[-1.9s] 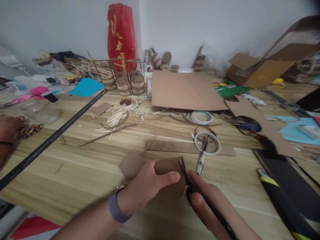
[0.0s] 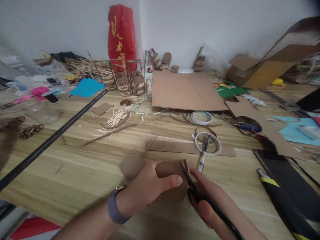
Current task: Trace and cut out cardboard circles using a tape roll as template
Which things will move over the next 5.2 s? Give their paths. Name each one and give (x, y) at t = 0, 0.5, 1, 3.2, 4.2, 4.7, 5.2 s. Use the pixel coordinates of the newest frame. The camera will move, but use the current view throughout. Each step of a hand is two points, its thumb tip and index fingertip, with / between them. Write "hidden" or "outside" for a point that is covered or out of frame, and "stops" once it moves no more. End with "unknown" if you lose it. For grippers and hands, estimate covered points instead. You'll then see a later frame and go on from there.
brown cardboard circle: (171, 182) (172, 183) (172, 183) (165, 163) (168, 176) (170, 181) (170, 182)
left hand: (187, 179)/(187, 162) (188, 181)/(187, 163) (188, 181)/(188, 168) (172, 163)/(168, 150) (177, 168)/(174, 162) (181, 175)/(179, 173) (180, 176)/(181, 171)

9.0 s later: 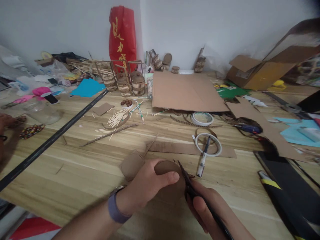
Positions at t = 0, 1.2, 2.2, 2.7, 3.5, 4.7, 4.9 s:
left hand: (182, 175)/(181, 168) (183, 178)/(182, 169) (183, 185)/(184, 175) (183, 185)/(184, 175) (182, 172)/(178, 165) (182, 175)/(180, 169) (183, 176)/(179, 170)

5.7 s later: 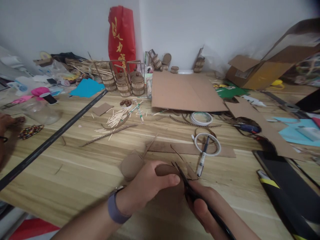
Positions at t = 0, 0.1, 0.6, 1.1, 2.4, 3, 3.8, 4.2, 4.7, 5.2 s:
left hand: (183, 179)/(180, 176) (183, 180)/(180, 177) (183, 180)/(182, 174) (183, 181)/(183, 174) (189, 188)/(187, 184) (184, 176)/(183, 171) (184, 182)/(181, 178) stops
right hand: (195, 203)/(182, 202) (195, 202)/(182, 203) (192, 200)/(184, 207) (191, 200)/(187, 209) (192, 206)/(186, 210) (189, 203)/(185, 198) (193, 218)/(179, 203) (190, 210)/(183, 205) (189, 208)/(188, 211) (191, 209)/(188, 212)

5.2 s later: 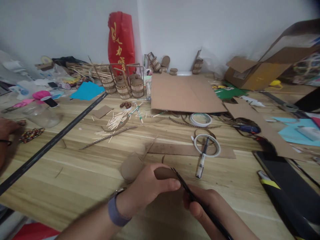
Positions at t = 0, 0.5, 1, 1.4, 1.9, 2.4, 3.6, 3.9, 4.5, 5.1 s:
left hand: (183, 186)/(183, 178) (189, 192)/(185, 186) (188, 194)/(185, 187) (186, 194)/(183, 185) (183, 179)/(183, 174) (186, 186)/(183, 181) (186, 195)/(186, 189) (185, 196)/(185, 190) (181, 178)/(182, 170) (183, 183)/(182, 174)
right hand: (191, 212)/(189, 215) (193, 216)/(181, 212) (193, 215)/(188, 215) (191, 214)/(188, 215) (176, 205)/(182, 194) (174, 211)/(181, 199) (175, 217)/(184, 207) (176, 216)/(189, 211) (188, 209)/(188, 207) (189, 204)/(186, 210)

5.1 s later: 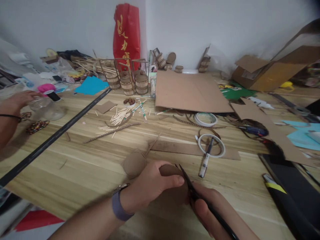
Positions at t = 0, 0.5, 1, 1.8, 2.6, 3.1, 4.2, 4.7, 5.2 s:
left hand: (187, 181)/(186, 173) (188, 184)/(188, 175) (189, 187)/(187, 180) (187, 189)/(184, 185) (184, 175)/(180, 167) (185, 177)/(181, 173) (188, 184)/(182, 183) (189, 185)/(183, 183) (188, 183)/(183, 180)
right hand: (193, 202)/(189, 208) (193, 203)/(189, 211) (194, 209)/(186, 210) (190, 209)/(194, 215) (188, 201)/(192, 204) (194, 210)/(184, 202) unknown

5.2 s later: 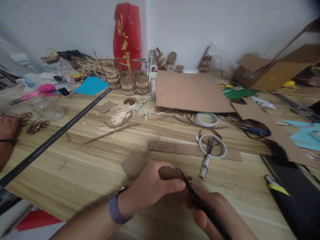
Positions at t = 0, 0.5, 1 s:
left hand: (188, 185)/(184, 182) (188, 191)/(188, 185) (187, 192)/(184, 186)
right hand: (200, 224)/(189, 213) (198, 219)/(185, 211) (195, 218)/(189, 215)

